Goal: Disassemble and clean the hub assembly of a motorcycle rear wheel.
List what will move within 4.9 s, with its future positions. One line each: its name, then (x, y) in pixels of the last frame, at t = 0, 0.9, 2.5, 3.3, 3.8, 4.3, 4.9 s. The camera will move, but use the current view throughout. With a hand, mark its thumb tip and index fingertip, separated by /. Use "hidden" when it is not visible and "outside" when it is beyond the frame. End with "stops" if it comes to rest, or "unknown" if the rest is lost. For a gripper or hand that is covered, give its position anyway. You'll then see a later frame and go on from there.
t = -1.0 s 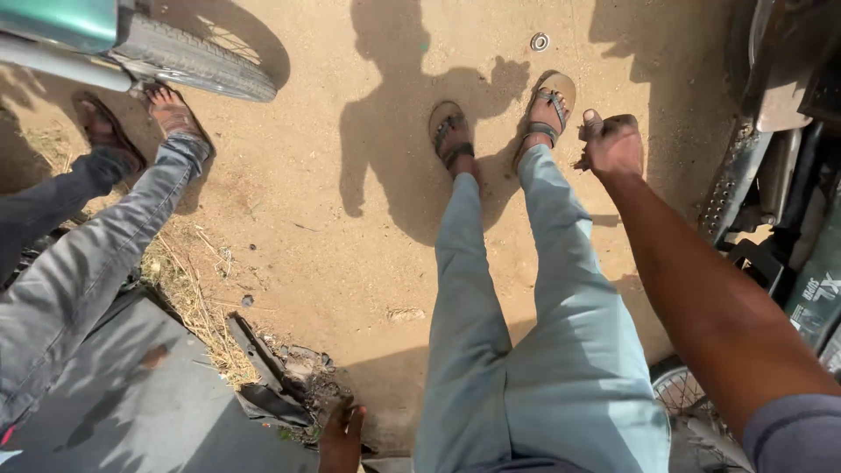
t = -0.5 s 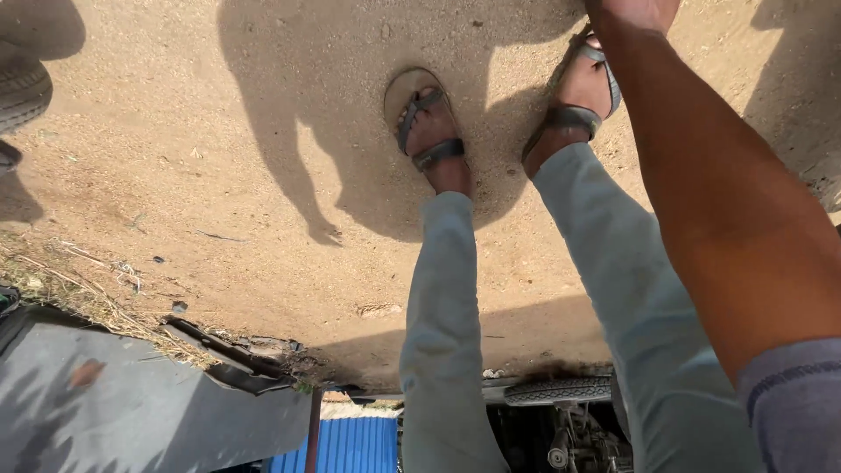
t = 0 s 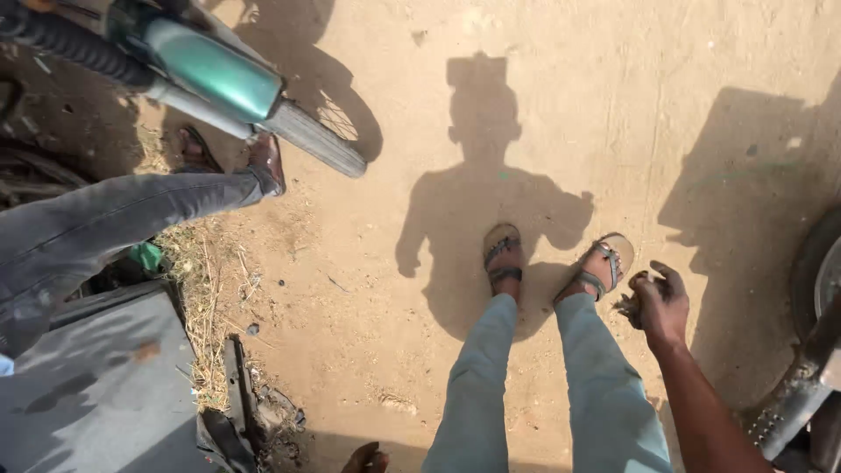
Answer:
small metal ball bearing: (644, 279) outside outside outside outside outside outside
dark greasy rag: (631, 306) (552, 251) (205, 291) (221, 426) (249, 449) outside outside
left hand: (393, 440)/(382, 429) outside outside outside outside outside outside
right hand: (642, 277)/(657, 262) outside (169, 424)/(158, 411) outside outside outside outside

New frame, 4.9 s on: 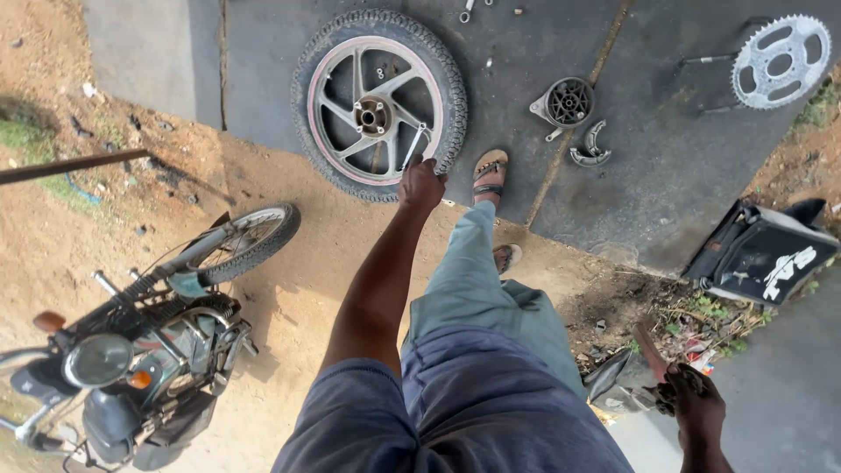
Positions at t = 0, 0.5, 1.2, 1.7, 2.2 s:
small metal ball bearing: (442, 177) (456, 181) outside outside outside
dark greasy rag: (674, 389) (749, 357) (742, 19) outside outside
left hand: (444, 179)/(432, 164) (472, 193)/(451, 185) outside outside outside
right hand: (670, 371)/(674, 368) (783, 362)/(784, 352) outside outside outside

